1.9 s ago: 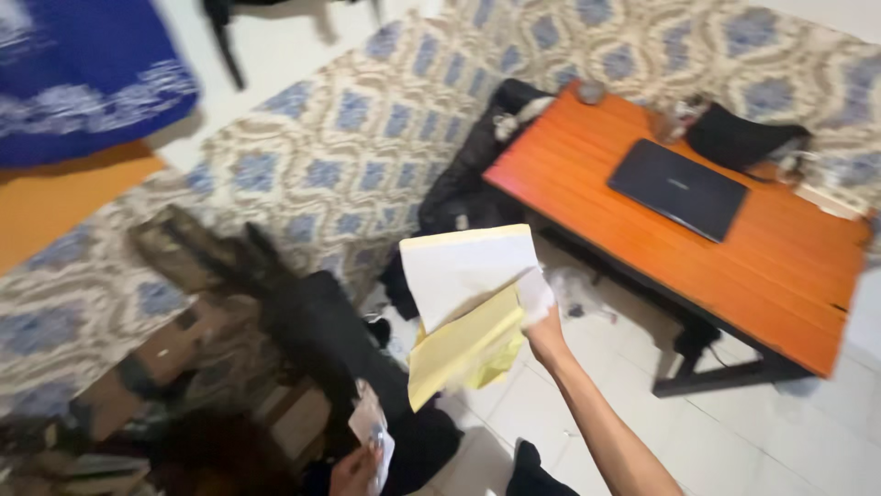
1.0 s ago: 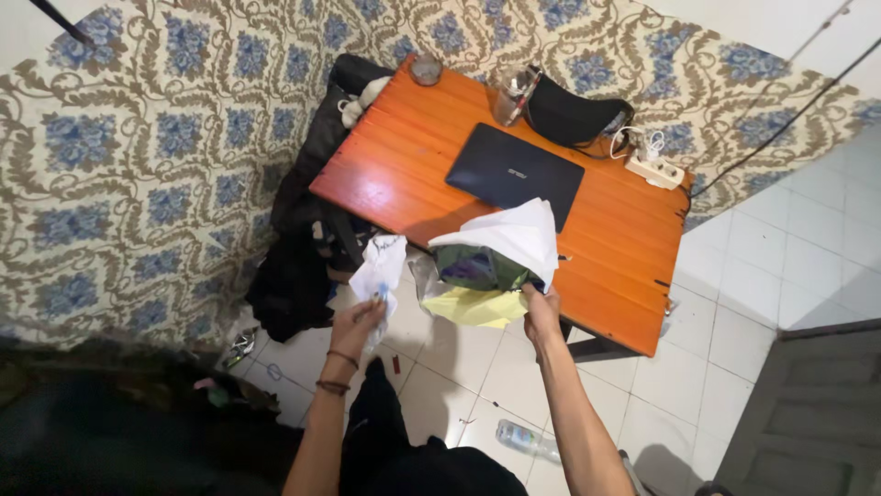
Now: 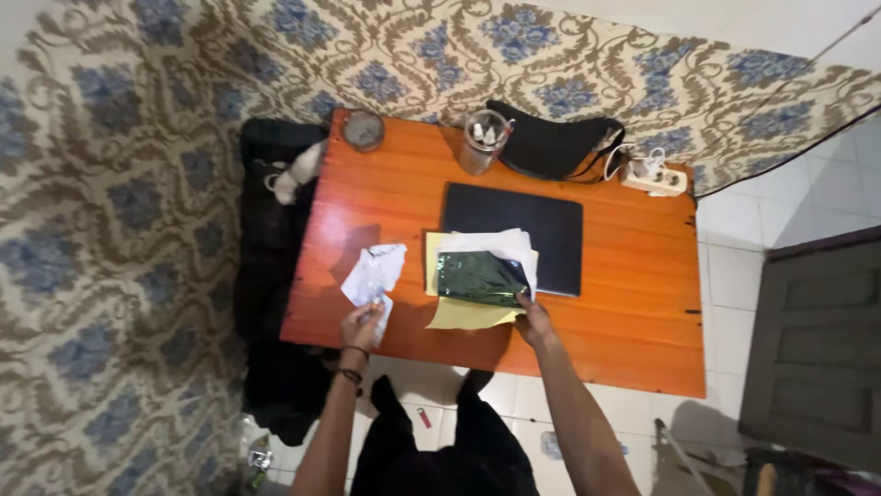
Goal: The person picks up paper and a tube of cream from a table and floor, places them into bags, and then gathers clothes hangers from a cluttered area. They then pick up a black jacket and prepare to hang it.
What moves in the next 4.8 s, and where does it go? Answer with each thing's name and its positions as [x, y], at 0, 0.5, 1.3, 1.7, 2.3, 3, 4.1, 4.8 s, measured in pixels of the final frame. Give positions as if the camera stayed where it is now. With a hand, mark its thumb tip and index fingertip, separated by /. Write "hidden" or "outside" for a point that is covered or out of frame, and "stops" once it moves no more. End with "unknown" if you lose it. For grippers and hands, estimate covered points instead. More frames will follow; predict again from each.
stack of yellow and white papers with green foil: [480, 278] [490, 277] [498, 275] stops
crumpled white paper: [374, 277] [390, 256] [468, 254] [480, 292] [519, 347] [600, 491] [523, 461] [497, 457]
left hand: [384, 304]/[381, 300] [401, 277]/[391, 279] [455, 284]/[454, 281] [477, 301]/[483, 299] [512, 339]/[521, 344] [597, 487]/[588, 473] [483, 391]/[475, 381] [455, 361]/[449, 353]
right hand: [515, 286]/[509, 281] [559, 283]/[542, 279] [502, 269]/[525, 244] [487, 282]/[490, 268] [522, 349]/[529, 338] outside/[605, 495] [528, 456]/[520, 455] [501, 453]/[494, 451]

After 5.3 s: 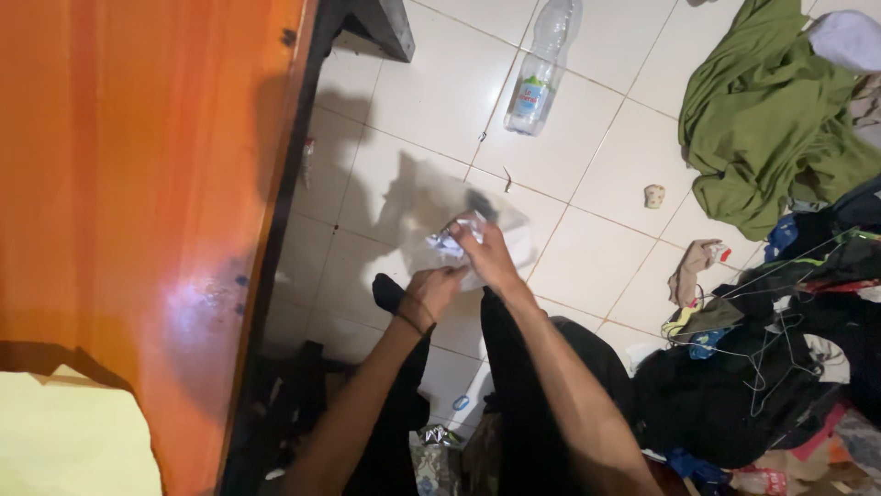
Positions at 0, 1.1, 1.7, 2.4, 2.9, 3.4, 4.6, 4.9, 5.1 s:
clear plastic bag: [461, 227] [498, 151] [425, 155] [434, 160] [442, 154] [446, 155] [421, 163] [421, 161] [426, 140]
small white paper scrap: [413, 233] [413, 233] hidden hidden [382, 214] [452, 170] hidden hidden hidden
left hand: [456, 282]/[466, 269] [457, 203]/[452, 180] [388, 193]/[368, 158] [416, 222]/[404, 214] [396, 205]/[374, 203] [440, 165]/[421, 163] [350, 163]/[313, 153] [373, 155]/[344, 138] [399, 165]/[384, 147]
right hand: [456, 229]/[451, 230] [544, 143]/[561, 119] [456, 112]/[463, 72] [451, 160]/[443, 149] [459, 168]/[463, 162] [472, 175]/[478, 171] [463, 101]/[485, 101] [477, 110]/[481, 99] [485, 136]/[486, 128]

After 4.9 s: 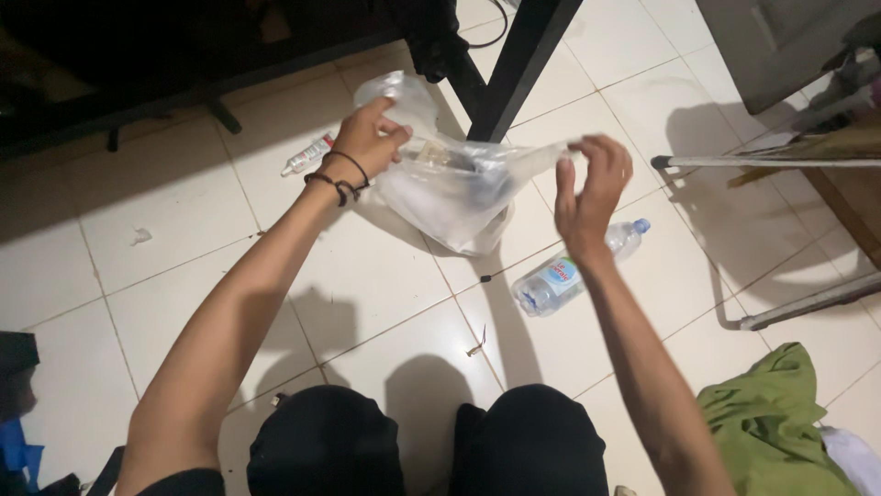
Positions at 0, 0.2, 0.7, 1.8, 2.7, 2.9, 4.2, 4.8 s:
clear plastic bag: [447, 179] [471, 165] [481, 173] [451, 191] [463, 170] stops
white, red and blue tube of cream: [308, 156] [308, 156] [308, 156] [308, 156] [308, 156] [315, 152] [641, 169] outside
left hand: [407, 130]/[394, 97] [423, 162]/[424, 135] [446, 217]/[450, 194] [419, 196]/[399, 156] [312, 193]/[303, 169] [306, 186]/[295, 155] [632, 159]/[619, 159] outside
right hand: [558, 159]/[572, 150] [517, 234]/[527, 223] [485, 293]/[481, 286] [470, 209]/[477, 198] [444, 219]/[438, 210] [444, 230]/[437, 218] [653, 193]/[695, 155] outside

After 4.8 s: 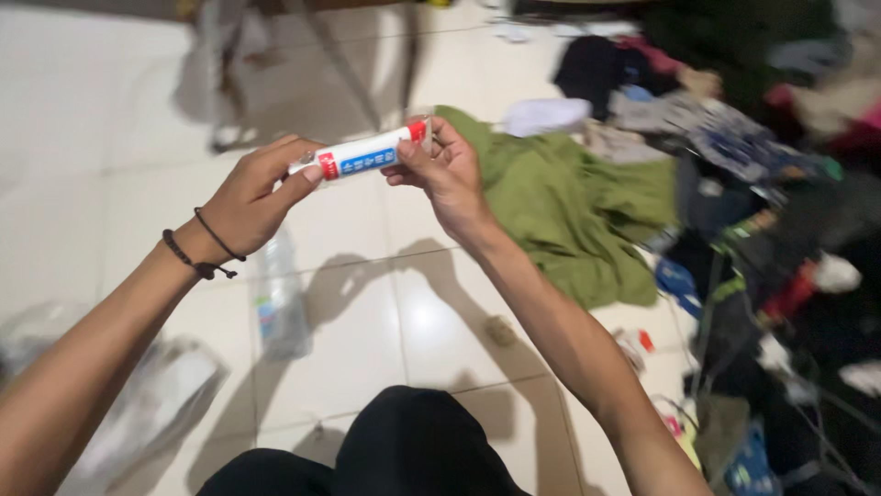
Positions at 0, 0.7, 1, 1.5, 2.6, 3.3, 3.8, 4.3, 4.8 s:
white, red and blue tube of cream: [362, 156] [717, 259] [761, 314] [866, 346] outside outside outside outside outside
left hand: [321, 172]/[333, 162] [646, 242]/[656, 227] [684, 290]/[692, 278] [766, 329]/[774, 306] outside outside outside outside outside
right hand: [406, 143]/[407, 131] [730, 274]/[726, 263] [762, 325]/[764, 312] [829, 340]/[834, 325] outside outside outside outside outside

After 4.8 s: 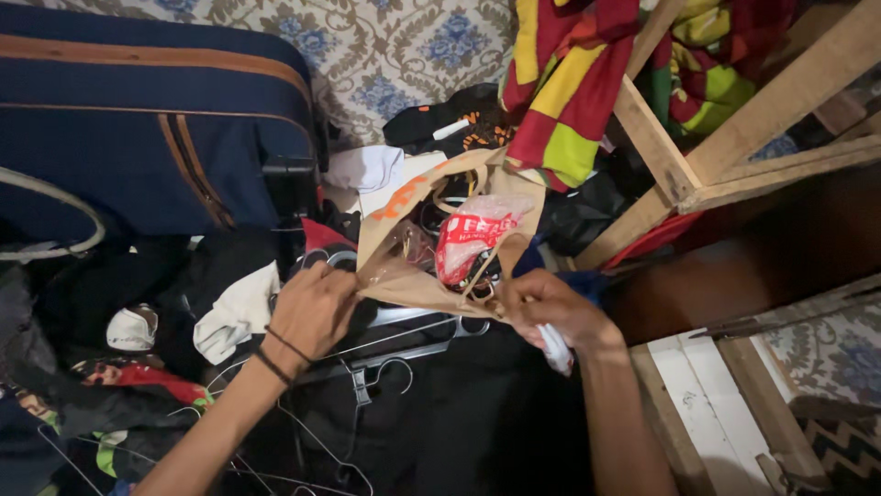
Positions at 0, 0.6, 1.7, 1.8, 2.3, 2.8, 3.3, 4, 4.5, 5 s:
white, red and blue tube of cream: [553, 344] [583, 300] [557, 244] [550, 248] [497, 275] [370, 341] outside outside outside outside
beige tote bag with orange print: [447, 234] [470, 207] [454, 227] [453, 225] [472, 189] [60, 432] outside outside outside outside
left hand: [359, 300]/[354, 293] [432, 192]/[424, 166] [347, 201]/[345, 199] [332, 194]/[333, 190] [193, 113]/[206, 106] unknown
right hand: [515, 319]/[529, 324] [537, 233]/[536, 242] [564, 209]/[544, 203] [575, 185]/[553, 179] [729, 32]/[669, 11] [394, 89]/[289, 77] outside outside outside outside

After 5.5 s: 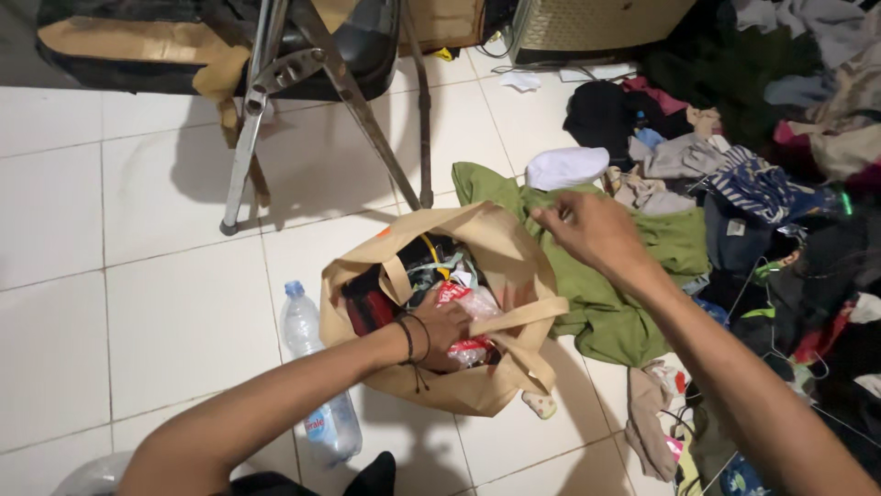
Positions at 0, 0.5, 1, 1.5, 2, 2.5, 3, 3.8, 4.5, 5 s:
white, red and blue tube of cream: [512, 267] [440, 253] [411, 285] [409, 353] [404, 331] [404, 331] [404, 331] [404, 331] hidden hidden
beige tote bag with orange print: [440, 306] [437, 304] [439, 309] [434, 314] [444, 295] [441, 306] [438, 310] [443, 310] [429, 284] [429, 284]
left hand: [458, 368]/[474, 327] [401, 261]/[417, 250] [367, 263]/[361, 261] [381, 206]/[380, 228] [367, 261]/[387, 234] [349, 259]/[356, 232] [366, 220]/[368, 196] [353, 262]/[379, 215] [491, 308]/[523, 267] [656, 370]/[709, 348]
right hand: [537, 216]/[553, 224] [446, 268]/[434, 243] [408, 282]/[403, 267] [410, 340]/[406, 335] [403, 293]/[393, 282] [410, 289]/[403, 277] [503, 313]/[503, 292] [520, 274]/[525, 276] [515, 244]/[529, 238] [770, 279]/[788, 274]

